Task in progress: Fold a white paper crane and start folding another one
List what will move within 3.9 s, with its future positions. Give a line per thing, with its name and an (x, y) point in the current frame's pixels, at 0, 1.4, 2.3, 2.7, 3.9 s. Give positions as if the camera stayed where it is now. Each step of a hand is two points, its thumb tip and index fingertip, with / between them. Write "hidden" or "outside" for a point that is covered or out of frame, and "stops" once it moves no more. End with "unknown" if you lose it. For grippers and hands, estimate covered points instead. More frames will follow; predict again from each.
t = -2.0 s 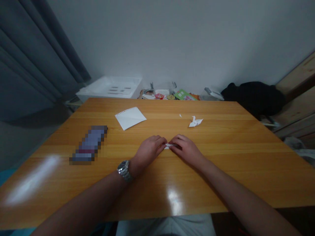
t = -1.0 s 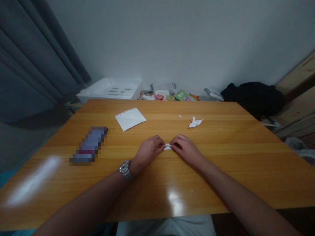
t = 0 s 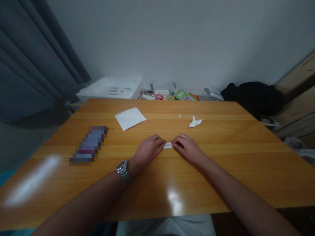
left hand: (165, 145)/(166, 145) (164, 145)/(164, 145) (165, 155)/(168, 143) stops
right hand: (174, 145)/(173, 146) (172, 144)/(170, 146) (173, 148)/(168, 140) (169, 151)/(166, 139) unknown

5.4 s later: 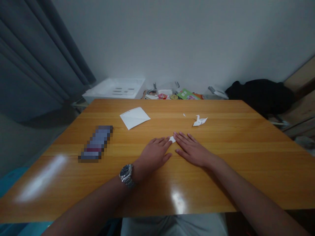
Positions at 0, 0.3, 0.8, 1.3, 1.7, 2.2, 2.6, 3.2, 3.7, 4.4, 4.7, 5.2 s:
left hand: (171, 154)/(172, 143) (171, 154)/(172, 143) (171, 154)/(172, 143) (171, 153)/(172, 143) (173, 151)/(175, 145) (170, 145)/(171, 140) (170, 145)/(171, 141) (170, 145)/(171, 143) (171, 144)/(170, 144) (171, 145)/(170, 144) (171, 148)/(171, 145) (170, 149)/(172, 147)

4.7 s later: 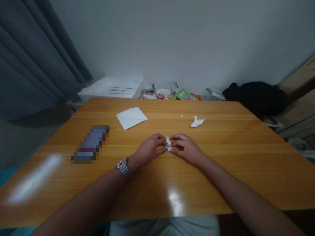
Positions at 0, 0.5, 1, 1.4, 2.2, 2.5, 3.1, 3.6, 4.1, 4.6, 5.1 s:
left hand: (168, 149)/(168, 146) (167, 150)/(169, 148) (161, 152)/(168, 147) (162, 154)/(168, 148) (167, 153)/(167, 145) (166, 153)/(168, 145) (165, 150)/(164, 147) (164, 147)/(164, 146) (165, 145)/(166, 144) (164, 148)/(168, 148) (167, 149)/(167, 149)
right hand: (171, 150)/(170, 147) (171, 150)/(167, 149) (173, 152)/(167, 149) (174, 152)/(166, 148) (173, 151)/(167, 144) (173, 148)/(168, 141) (174, 148)/(170, 148) (173, 149)/(170, 148) (175, 144)/(171, 144) stops

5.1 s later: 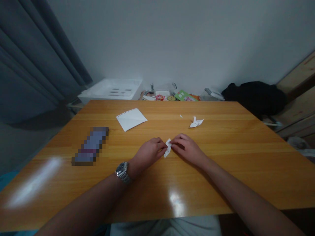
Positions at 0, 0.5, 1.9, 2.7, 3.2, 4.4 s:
left hand: (167, 149)/(166, 150) (167, 149)/(167, 142) (167, 150)/(168, 138) (167, 148)/(167, 149) (168, 150)/(168, 150) (161, 154)/(169, 151)
right hand: (173, 146)/(169, 144) (171, 148)/(169, 143) (172, 149)/(170, 143) (170, 149)/(172, 149) (172, 152)/(169, 150) (179, 154)/(166, 150)

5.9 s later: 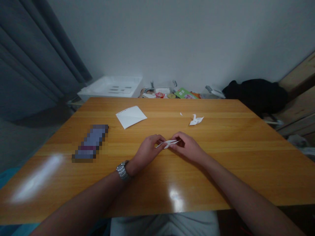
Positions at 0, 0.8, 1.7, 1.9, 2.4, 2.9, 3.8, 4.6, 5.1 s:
partly folded white paper crane: (169, 144) (170, 139) (170, 145) (169, 145) (172, 147) (174, 149) (175, 147) (175, 142) (175, 142)
right hand: (170, 145)/(173, 143) (171, 142)/(172, 143) (169, 149)/(173, 150) (168, 148)/(171, 148) (170, 146)/(172, 148) (170, 146)/(170, 150) (170, 145)/(171, 150) (171, 143)/(171, 144) (172, 144)/(172, 144)

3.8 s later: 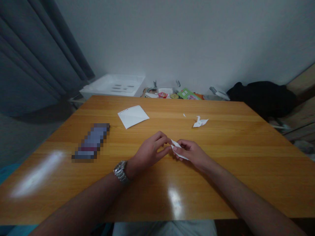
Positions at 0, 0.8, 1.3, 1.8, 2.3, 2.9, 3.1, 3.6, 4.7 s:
partly folded white paper crane: (178, 149) (179, 144) (178, 144) (179, 146) (180, 148) (182, 149) (179, 147) (176, 145) (174, 143)
right hand: (174, 148)/(174, 152) (174, 145)/(174, 147) (175, 146)/(175, 146) (174, 147)/(175, 146) (176, 144)/(175, 146) (176, 144)/(177, 149) (175, 144)/(174, 144) stops

